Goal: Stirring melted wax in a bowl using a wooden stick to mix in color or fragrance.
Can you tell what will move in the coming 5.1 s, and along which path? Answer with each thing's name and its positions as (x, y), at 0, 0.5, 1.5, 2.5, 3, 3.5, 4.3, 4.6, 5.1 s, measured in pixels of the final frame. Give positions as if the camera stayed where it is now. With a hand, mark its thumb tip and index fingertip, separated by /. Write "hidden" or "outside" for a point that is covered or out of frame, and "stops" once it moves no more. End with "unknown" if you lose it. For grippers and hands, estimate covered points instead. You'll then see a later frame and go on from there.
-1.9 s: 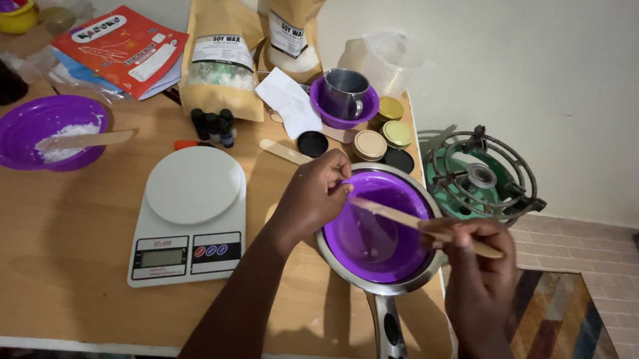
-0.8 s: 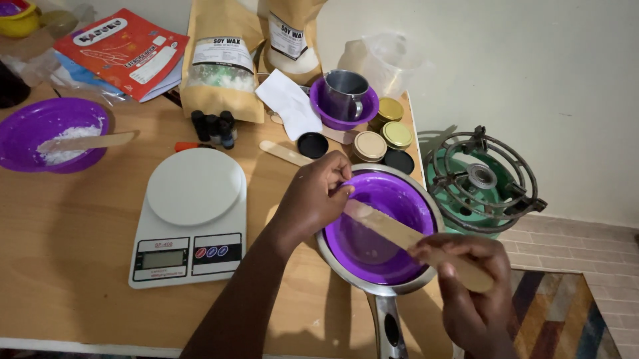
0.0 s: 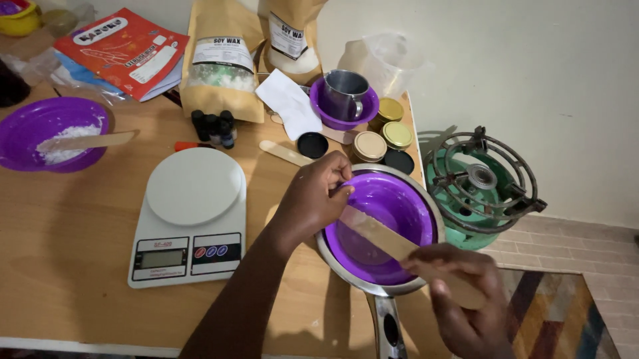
wooden stirring stick: (411, 255) (428, 242) (433, 237) (468, 255) (418, 243) (416, 233) (428, 233) (447, 237) (429, 245)
right hand: (436, 278)/(436, 266) (443, 260)/(439, 254) (463, 242)/(450, 243) (501, 257)/(492, 255) (459, 252)/(443, 244) (460, 241)/(445, 238) (465, 245)/(461, 243) (476, 244)/(470, 243) (467, 256)/(456, 251)

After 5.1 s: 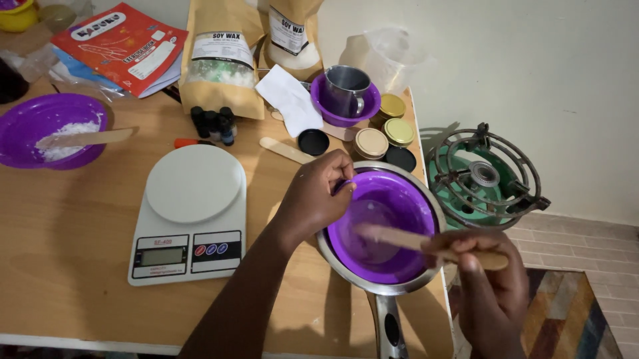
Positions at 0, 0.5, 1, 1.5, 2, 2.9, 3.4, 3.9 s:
wooden stirring stick: (432, 245) (452, 255) (443, 242) (431, 245) (431, 249) (408, 248) (419, 257) (435, 253)
right hand: (471, 257)/(460, 251) (482, 258)/(473, 255) (480, 256)/(472, 250) (466, 260)/(460, 255) (465, 263)/(457, 257) (443, 267)/(435, 259) (450, 268)/(444, 263) (465, 262)/(459, 257)

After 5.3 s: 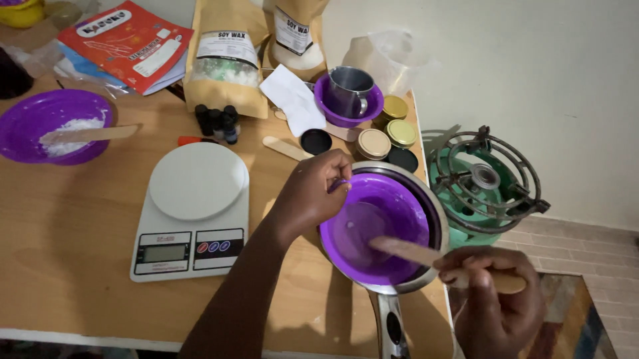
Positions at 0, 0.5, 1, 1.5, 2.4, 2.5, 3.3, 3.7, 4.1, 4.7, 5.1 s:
wooden stirring stick: (447, 262) (438, 266) (442, 258) (450, 260) (434, 253) (432, 255) (448, 257) (430, 256) (439, 247) (425, 248) (424, 249)
right hand: (479, 267)/(471, 264) (476, 277)/(467, 271) (473, 267)/(464, 265) (489, 271)/(485, 268) (467, 262)/(456, 264) (467, 262)/(457, 262) (482, 262)/(473, 262) (467, 262)/(458, 263) (460, 259)/(452, 256) (450, 263)/(444, 259) (449, 267)/(440, 263)

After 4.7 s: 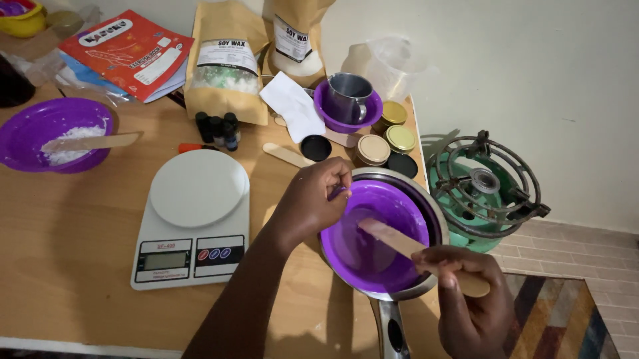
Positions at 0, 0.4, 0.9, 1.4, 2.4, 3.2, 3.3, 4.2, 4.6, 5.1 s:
wooden stirring stick: (424, 255) (423, 256) (426, 255) (423, 257) (434, 268) (446, 268) (447, 258) (458, 274) (440, 280) (434, 274)
right hand: (449, 270)/(443, 266) (448, 274)/(439, 270) (452, 272)/(446, 272) (448, 272)/(442, 274) (465, 269)/(457, 271) (483, 270)/(475, 262) (480, 264)/(476, 257) (493, 274)/(485, 268) (480, 282)/(469, 274) (476, 275)/(465, 269)

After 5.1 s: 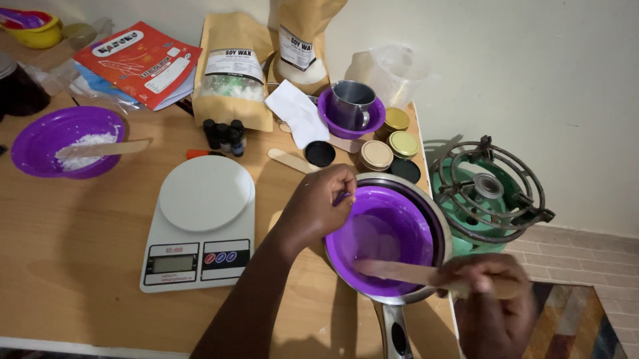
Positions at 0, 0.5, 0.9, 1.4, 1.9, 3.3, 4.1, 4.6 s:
wooden stirring stick: (437, 277) (438, 281) (431, 259) (426, 251) (449, 265) (434, 279) (461, 273) (457, 285)
right hand: (478, 278)/(467, 272) (483, 285)/(470, 267) (462, 278)/(457, 258) (456, 271)/(453, 255) (476, 274)/(474, 259) (473, 287)/(460, 271) (488, 278)/(481, 271) (491, 286)/(477, 283)

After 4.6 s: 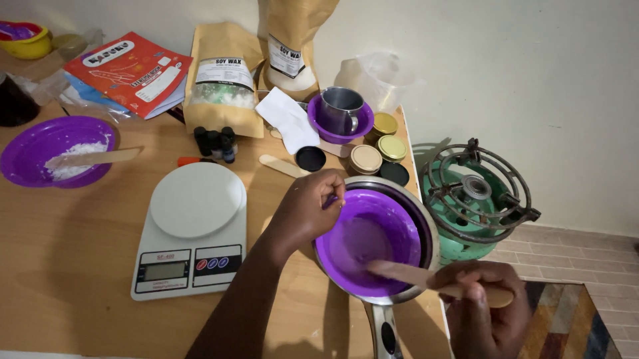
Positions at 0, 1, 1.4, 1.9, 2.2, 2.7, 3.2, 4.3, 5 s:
wooden stirring stick: (439, 281) (461, 274) (454, 256) (440, 244) (434, 242) (441, 241) (438, 245) (420, 245) (421, 244)
right hand: (471, 281)/(458, 280) (500, 282)/(490, 279) (497, 271)/(491, 251) (480, 267)/(473, 255) (476, 262)/(466, 253) (485, 262)/(477, 251) (479, 267)/(477, 255) (462, 269)/(455, 257) (465, 269)/(461, 256)

